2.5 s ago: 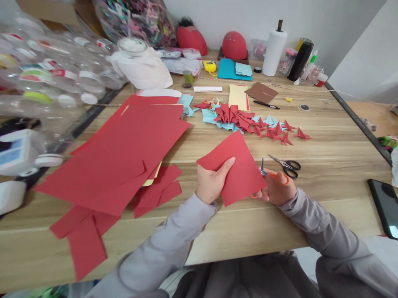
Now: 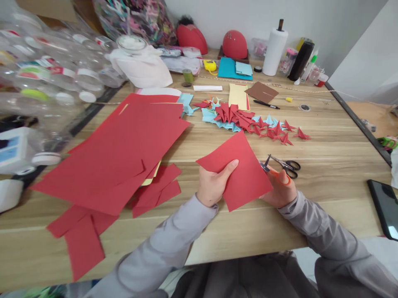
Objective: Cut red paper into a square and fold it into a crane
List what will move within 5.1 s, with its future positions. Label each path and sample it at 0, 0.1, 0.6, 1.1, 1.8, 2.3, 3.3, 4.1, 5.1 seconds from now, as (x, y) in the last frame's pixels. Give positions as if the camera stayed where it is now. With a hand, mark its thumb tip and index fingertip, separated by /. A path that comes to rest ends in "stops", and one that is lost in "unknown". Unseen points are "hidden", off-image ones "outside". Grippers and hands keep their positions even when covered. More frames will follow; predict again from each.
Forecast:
square red paper sheet: (238, 171) (237, 171) (240, 175) (239, 178) (241, 178) (241, 180) (242, 181) (242, 179) (241, 183)
right hand: (280, 171)/(253, 164) (281, 171)/(253, 165) (278, 171)/(254, 169) (278, 167)/(251, 175) (279, 166)/(255, 168) (277, 168)/(253, 171) (279, 170)/(255, 174) (278, 169)/(254, 165) (270, 173)/(247, 167)

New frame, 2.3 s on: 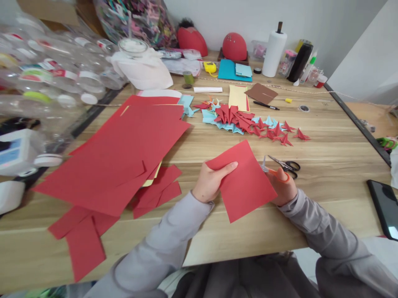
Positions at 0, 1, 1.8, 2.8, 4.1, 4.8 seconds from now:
square red paper sheet: (241, 180) (242, 182) (242, 179) (241, 183) (243, 183) (245, 188)
right hand: (277, 168)/(253, 171) (278, 170)/(255, 175) (278, 170)/(254, 165) (269, 173)/(247, 167) (274, 170)/(251, 165) (275, 167)/(252, 170)

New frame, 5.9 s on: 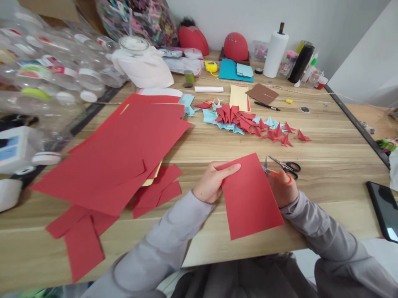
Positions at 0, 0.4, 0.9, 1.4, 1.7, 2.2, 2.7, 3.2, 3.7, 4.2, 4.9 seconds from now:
square red paper sheet: (250, 195) (249, 195) (251, 195) (250, 197) (251, 196) (250, 197) (251, 198) (251, 200) (252, 203) (251, 201) (244, 184)
left hand: (243, 166)/(243, 169) (244, 166)/(243, 170) (244, 165)/(243, 169) (245, 167)/(245, 169) (245, 166)/(245, 169) (245, 166)/(245, 170) (246, 167)/(246, 170) (247, 169)/(243, 176) (247, 171)/(242, 179) (247, 169)/(241, 180) (240, 163)/(237, 170)
right hand: (280, 171)/(252, 171) (276, 167)/(250, 174) (277, 168)/(255, 168) (278, 168)/(254, 169) (277, 165)/(253, 167) (278, 166)/(252, 166) (280, 167)/(253, 164) (281, 166)/(251, 164) (280, 166)/(250, 166) (283, 166)/(254, 165) (257, 181)/(264, 167)

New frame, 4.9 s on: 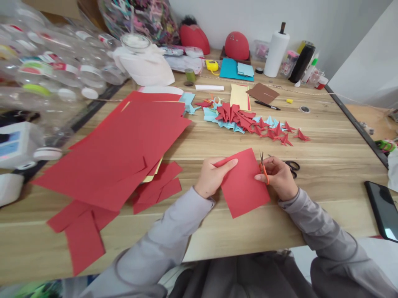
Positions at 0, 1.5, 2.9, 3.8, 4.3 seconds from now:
square red paper sheet: (243, 182) (245, 177) (235, 161) (225, 154) (235, 161)
left hand: (240, 161)/(237, 168) (252, 174)/(252, 168) (233, 156)/(230, 148) (226, 150)/(221, 142) (231, 156)/(229, 150)

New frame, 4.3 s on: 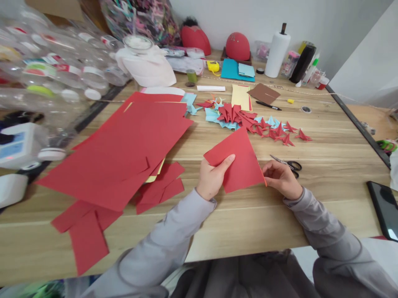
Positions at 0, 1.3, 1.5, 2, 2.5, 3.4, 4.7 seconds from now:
square red paper sheet: (237, 161) (237, 161) (237, 161) (239, 164) (238, 164) (244, 169) hidden
orange-handled scissors: (263, 175) (263, 176) (264, 177) (268, 162) (262, 170) stops
left hand: (234, 156)/(231, 150) (234, 156)/(231, 150) (235, 156)/(232, 151) (237, 158)/(234, 152) (238, 157)/(234, 152) (242, 162)/(239, 157) unknown
right hand: (261, 181)/(264, 175) (258, 180)/(263, 175) (258, 181)/(264, 174) (263, 171)/(268, 169) (260, 177)/(265, 171) stops

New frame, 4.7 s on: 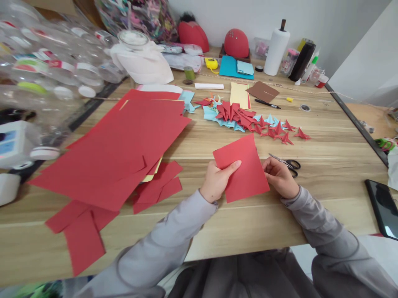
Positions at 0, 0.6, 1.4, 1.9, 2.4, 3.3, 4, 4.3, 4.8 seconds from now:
square red paper sheet: hidden (243, 172) (244, 173) (245, 175) (246, 176) (246, 176) (231, 157) (224, 153) (223, 151)
orange-handled scissors: (264, 170) (264, 167) (264, 164) (265, 166) (265, 166) (267, 168) (268, 160) (263, 168) (259, 169)
right hand: (259, 174)/(263, 172) (261, 173)/(265, 170) (262, 170)/(266, 168) (259, 170)/(266, 165) (260, 170)/(266, 167) (261, 169)/(267, 167) (263, 168)/(269, 162) (259, 178)/(267, 171) (261, 179)/(267, 173)

